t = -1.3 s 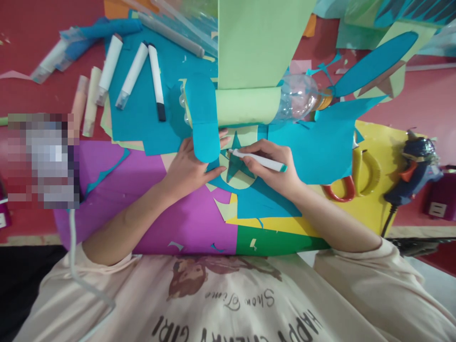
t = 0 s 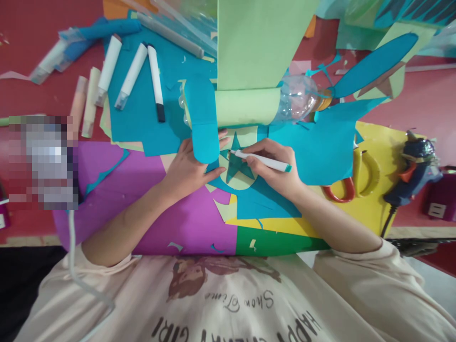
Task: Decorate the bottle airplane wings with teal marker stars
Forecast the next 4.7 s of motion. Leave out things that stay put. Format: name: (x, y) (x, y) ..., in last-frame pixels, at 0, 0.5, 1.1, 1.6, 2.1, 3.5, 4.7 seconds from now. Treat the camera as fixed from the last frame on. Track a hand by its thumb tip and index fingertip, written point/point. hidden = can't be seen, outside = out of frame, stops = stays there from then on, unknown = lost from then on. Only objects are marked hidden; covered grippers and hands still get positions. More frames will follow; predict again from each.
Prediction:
white marker with teal tip: (261, 161) (260, 165) (261, 162) (265, 158) (263, 164) (273, 156) (339, 123)
right hand: (243, 157)/(241, 158) (240, 163)/(237, 165) (241, 159)/(239, 162) (245, 154)/(243, 158) (242, 160)/(241, 167) (254, 148)/(255, 157) (309, 126)/(300, 105)

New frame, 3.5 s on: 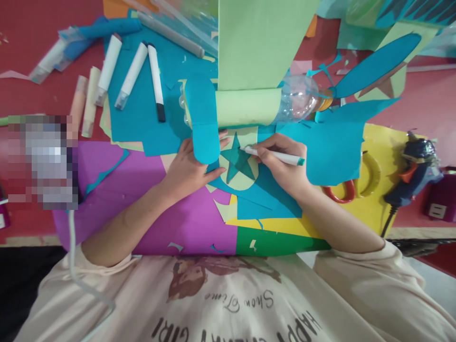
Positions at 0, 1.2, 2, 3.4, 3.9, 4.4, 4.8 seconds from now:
white marker with teal tip: (274, 156) (340, 123) (315, 111) (295, 167) (288, 152) (282, 146) (282, 156)
bottle airplane with teal stars: (249, 106) (248, 104) (236, 54) (228, 91) (227, 90) (228, 100) (229, 101)
left hand: (224, 168)/(230, 141) (223, 165)/(226, 143) (231, 190)/(241, 152) (147, 92)/(139, 60) (230, 177)/(240, 155) (231, 186)/(242, 171) (234, 192)/(246, 182)
right hand: (255, 148)/(255, 157) (310, 126)/(301, 106) (260, 134)/(286, 87) (305, 183)/(284, 142) (298, 160)/(269, 127) (288, 152)/(258, 131) (264, 153)/(255, 151)

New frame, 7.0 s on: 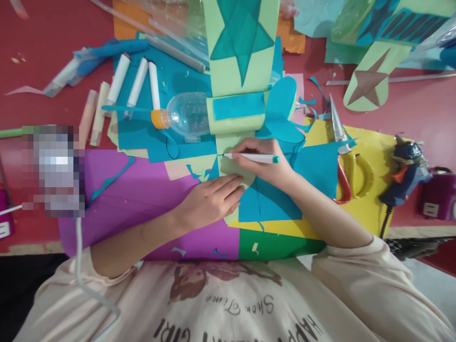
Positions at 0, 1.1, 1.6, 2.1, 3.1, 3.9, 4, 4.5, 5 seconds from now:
white marker with teal tip: (251, 158) (284, 158) (287, 159) (299, 162) (290, 164) (284, 167) (283, 167) (276, 177) (271, 185)
left hand: (239, 198)/(243, 189) (239, 198)/(243, 190) (239, 198)/(242, 190) (238, 198)/(243, 189) (236, 195)/(243, 189) (228, 184)/(236, 183) (228, 183)/(236, 183) (223, 178)/(236, 173) (222, 176)/(236, 154)
right hand: (232, 157)/(233, 161) (262, 154)/(259, 161) (265, 151)/(265, 161) (278, 147)/(273, 157) (268, 157)/(268, 158) (262, 159)/(263, 160) (261, 160)/(262, 161) (255, 169)/(256, 171) (250, 177)/(251, 180)

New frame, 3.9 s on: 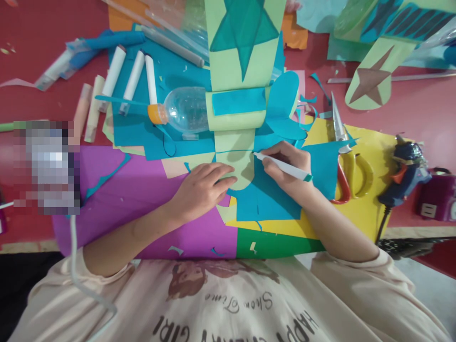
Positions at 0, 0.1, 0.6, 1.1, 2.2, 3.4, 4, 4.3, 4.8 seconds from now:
white marker with teal tip: (284, 166) (283, 166) (275, 177) (270, 184) (253, 201) (260, 156) (258, 157) (257, 159) (259, 162)
left hand: (226, 183)/(234, 182) (226, 182)/(234, 182) (222, 177)/(234, 172) (220, 175)/(234, 152) (219, 175)/(233, 153) (221, 174)/(233, 168) (221, 174)/(232, 168) stops
right hand: (261, 158)/(262, 159) (260, 159)/(262, 160) (254, 168)/(255, 170) (248, 176)/(249, 179) (236, 195)/(231, 196) (248, 160)/(243, 147) (246, 159)/(241, 147) (247, 161)/(240, 150) (246, 162)/(240, 157)

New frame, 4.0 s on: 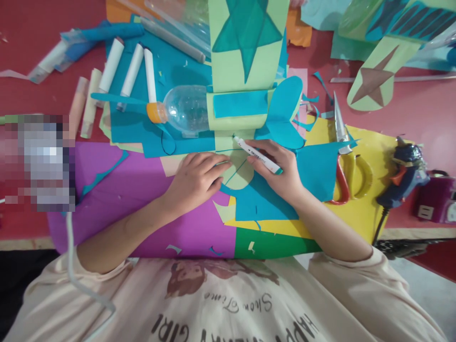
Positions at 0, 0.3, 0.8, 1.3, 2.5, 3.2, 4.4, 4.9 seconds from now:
white marker with teal tip: (258, 156) (257, 158) (259, 161) (258, 167) (255, 185) (269, 155) (264, 158) (270, 166)
right hand: (246, 158)/(241, 146) (247, 160)/(240, 149) (246, 161)/(239, 156) (246, 165)/(241, 167) (243, 184)/(239, 189) (260, 157)/(254, 150) (254, 159)/(246, 154) (258, 164)/(251, 164)

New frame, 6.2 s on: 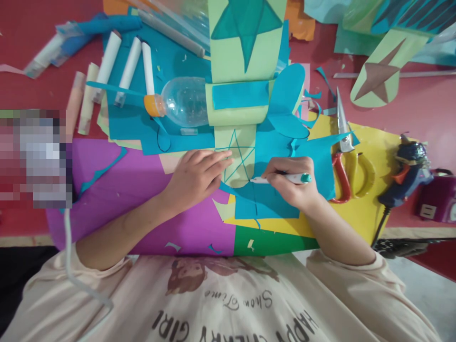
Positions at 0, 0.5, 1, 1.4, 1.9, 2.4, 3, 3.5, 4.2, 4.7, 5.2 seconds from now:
white marker with teal tip: (281, 179) (279, 166) (244, 164) (243, 165) (256, 170) (273, 177) (281, 178) (280, 159) (272, 163) (262, 171) (262, 171)
left hand: (220, 171)/(234, 164) (218, 172)/(231, 169) (220, 174)/(224, 176) (220, 173)/(224, 176) (220, 173)/(224, 175) (220, 173)/(223, 176) (220, 174)/(225, 177) (219, 174)/(223, 178) (221, 172)/(223, 177) (224, 172)/(224, 173) (223, 173)/(224, 173)
right hand: (270, 173)/(270, 189) (267, 162)/(259, 165) (235, 167)/(230, 162) (234, 167)/(228, 163) (243, 170)/(239, 171) (259, 174)/(260, 184) (267, 175)/(275, 188) (268, 154)/(255, 155) (252, 160)/(246, 158) (240, 169)/(241, 168) (239, 169)/(239, 170)

